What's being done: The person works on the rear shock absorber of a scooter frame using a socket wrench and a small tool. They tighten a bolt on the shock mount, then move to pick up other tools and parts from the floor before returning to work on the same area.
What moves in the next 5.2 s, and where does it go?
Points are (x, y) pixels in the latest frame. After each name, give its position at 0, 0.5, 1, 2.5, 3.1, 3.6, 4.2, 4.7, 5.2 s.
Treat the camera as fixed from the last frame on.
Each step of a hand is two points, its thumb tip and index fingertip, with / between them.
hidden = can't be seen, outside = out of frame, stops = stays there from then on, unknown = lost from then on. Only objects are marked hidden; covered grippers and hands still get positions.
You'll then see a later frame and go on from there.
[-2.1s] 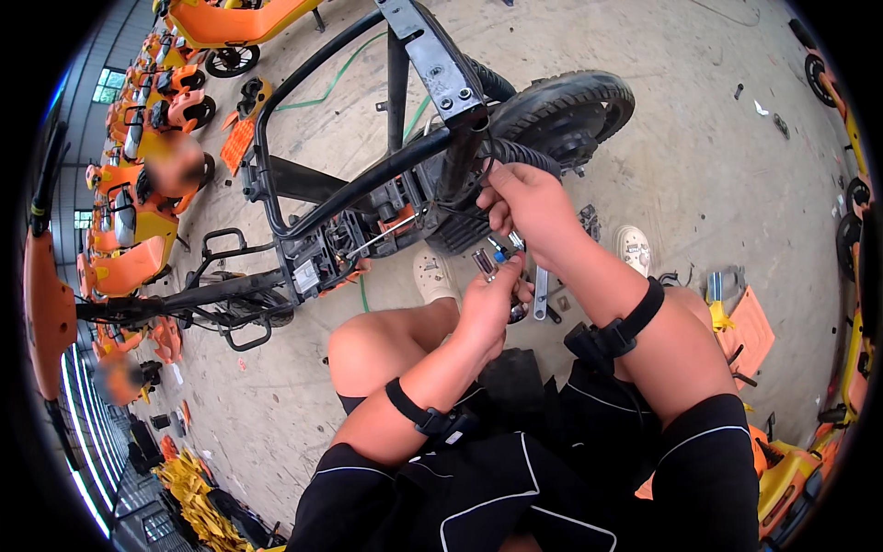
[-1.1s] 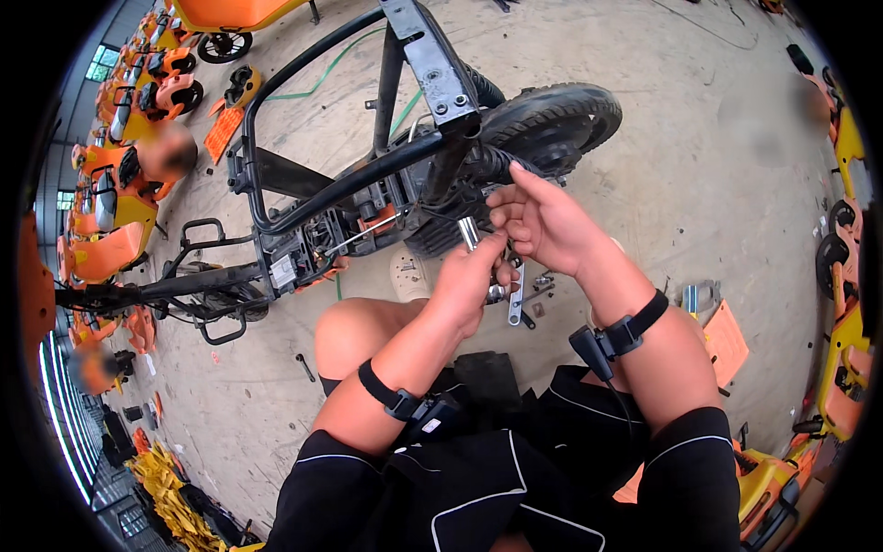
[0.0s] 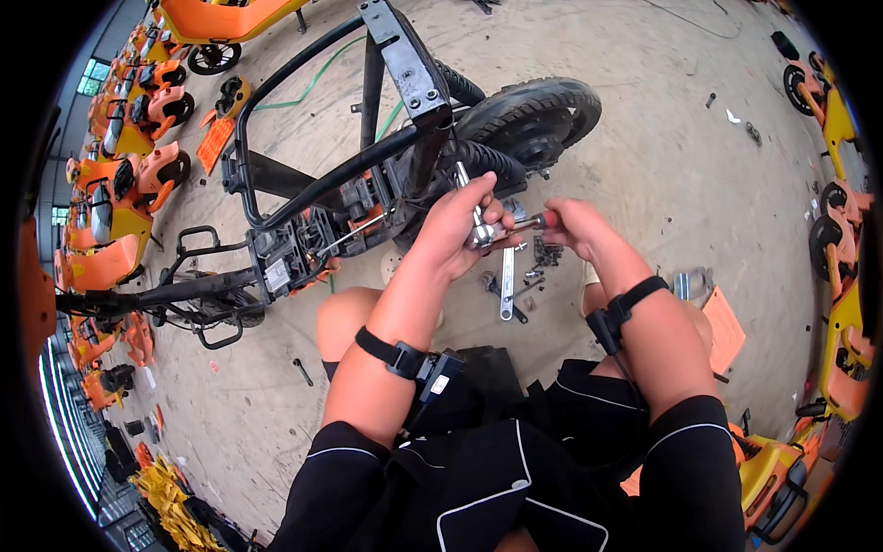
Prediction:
chrome ratchet socket wrench with red grip: (508, 229) (496, 225) (502, 226) (488, 234) (489, 240) (499, 228) (500, 229) (504, 235) (501, 244)
black stripped scooter frame with wheels: (350, 215) (350, 215) (350, 215) (350, 215) (340, 219) (341, 216) (343, 214) (339, 203) (335, 192)
left hand: (487, 174)/(488, 202) (484, 169)/(482, 195) (492, 188)/(495, 198) (473, 187)/(488, 191) (473, 203)/(477, 196) (489, 244)/(499, 227) (525, 232)/(499, 210) (525, 234)/(500, 215) (524, 243)/(499, 217)
right hand: (549, 201)/(545, 212) (518, 202)/(517, 204) (532, 198)/(528, 197) (467, 245)/(470, 259) (440, 253)/(432, 283) (481, 222)/(470, 218) (468, 264)/(459, 249) (454, 272)/(448, 260) (437, 288)/(436, 275)

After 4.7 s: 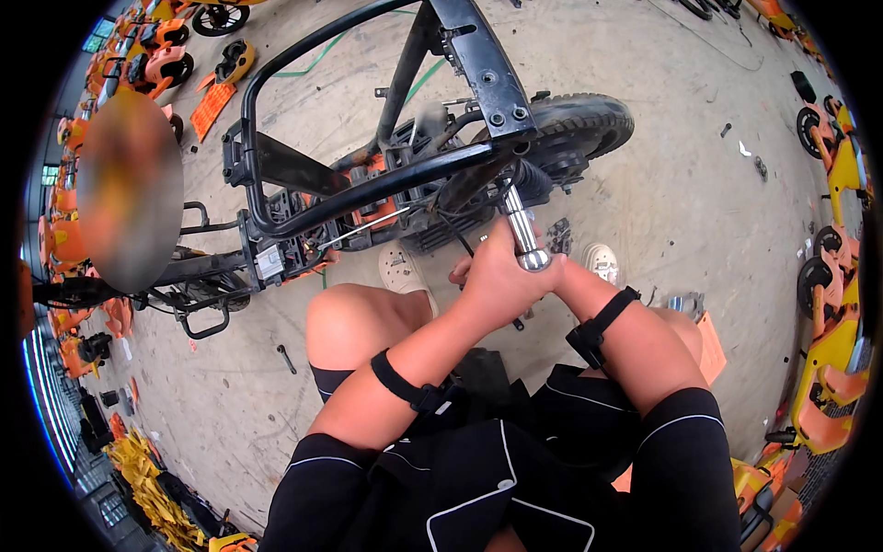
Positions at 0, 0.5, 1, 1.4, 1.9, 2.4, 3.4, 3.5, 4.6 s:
chrome ratchet socket wrench with red grip: (530, 254) (527, 265) (535, 270) (537, 269) (534, 260) (524, 242) (545, 263) (545, 264) (540, 257)
black stripped scooter frame with wheels: (359, 203) (356, 187) (359, 177) (357, 178) (332, 209) (347, 217) (344, 197) (346, 197) (353, 197)
left hand: (558, 261)/(533, 236) (556, 270)/(531, 238) (563, 275)/(537, 245) (562, 280)/(538, 249) (550, 276)/(513, 214) (496, 269)/(488, 246) (506, 266)/(498, 259) (507, 267)/(498, 259) (510, 254)/(498, 252)
right hand: (469, 283)/(463, 270) (452, 300)/(451, 286) (461, 290)/(462, 277) (462, 283)/(459, 269) (482, 283)/(478, 269) (513, 263)/(506, 241) (530, 201)/(519, 240) (530, 202)/(518, 241) (531, 202)/(519, 229)

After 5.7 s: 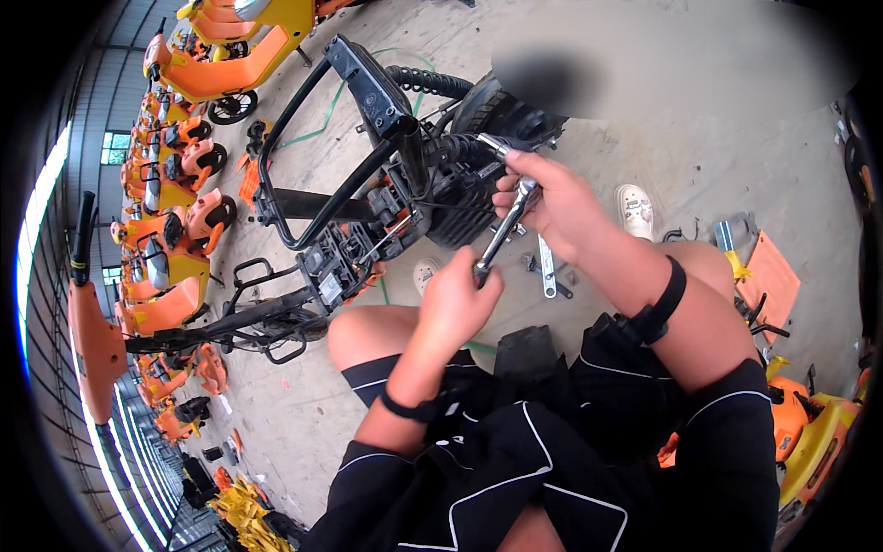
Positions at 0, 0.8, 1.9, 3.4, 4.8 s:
chrome ratchet socket wrench with red grip: (509, 221) (433, 232) (430, 232) (423, 248) (415, 248)
black stripped scooter frame with wheels: (384, 228) (375, 210) stops
left hand: (495, 272)/(479, 270) (384, 287)/(362, 279) (367, 282)/(360, 242) (372, 285)/(353, 287) (375, 283)/(355, 274)
right hand: (514, 158)/(505, 171) (459, 182)/(452, 201) (456, 180)/(446, 197) (429, 202)/(434, 216) (426, 198)/(432, 218)

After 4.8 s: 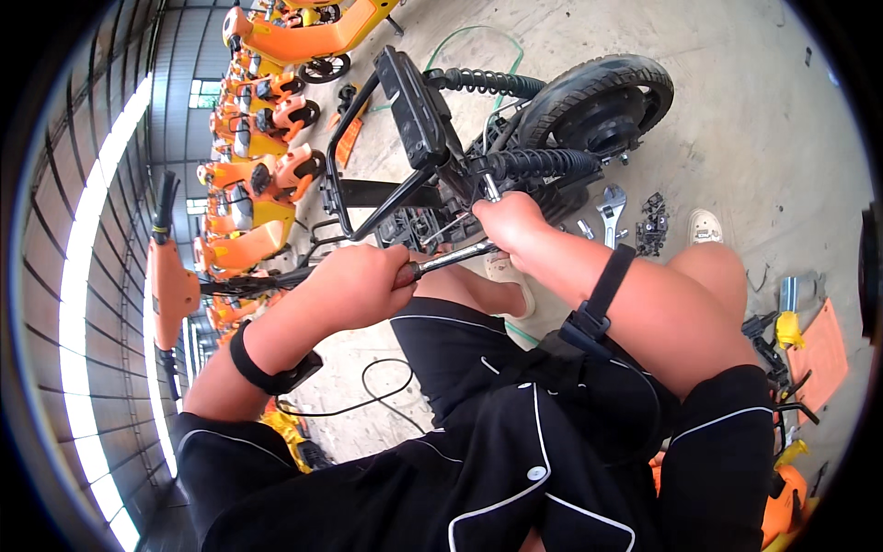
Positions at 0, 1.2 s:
left hand: (408, 288)/(392, 277) (336, 276)/(343, 269)
right hand: (478, 206)/(484, 224) (490, 193)/(495, 211)

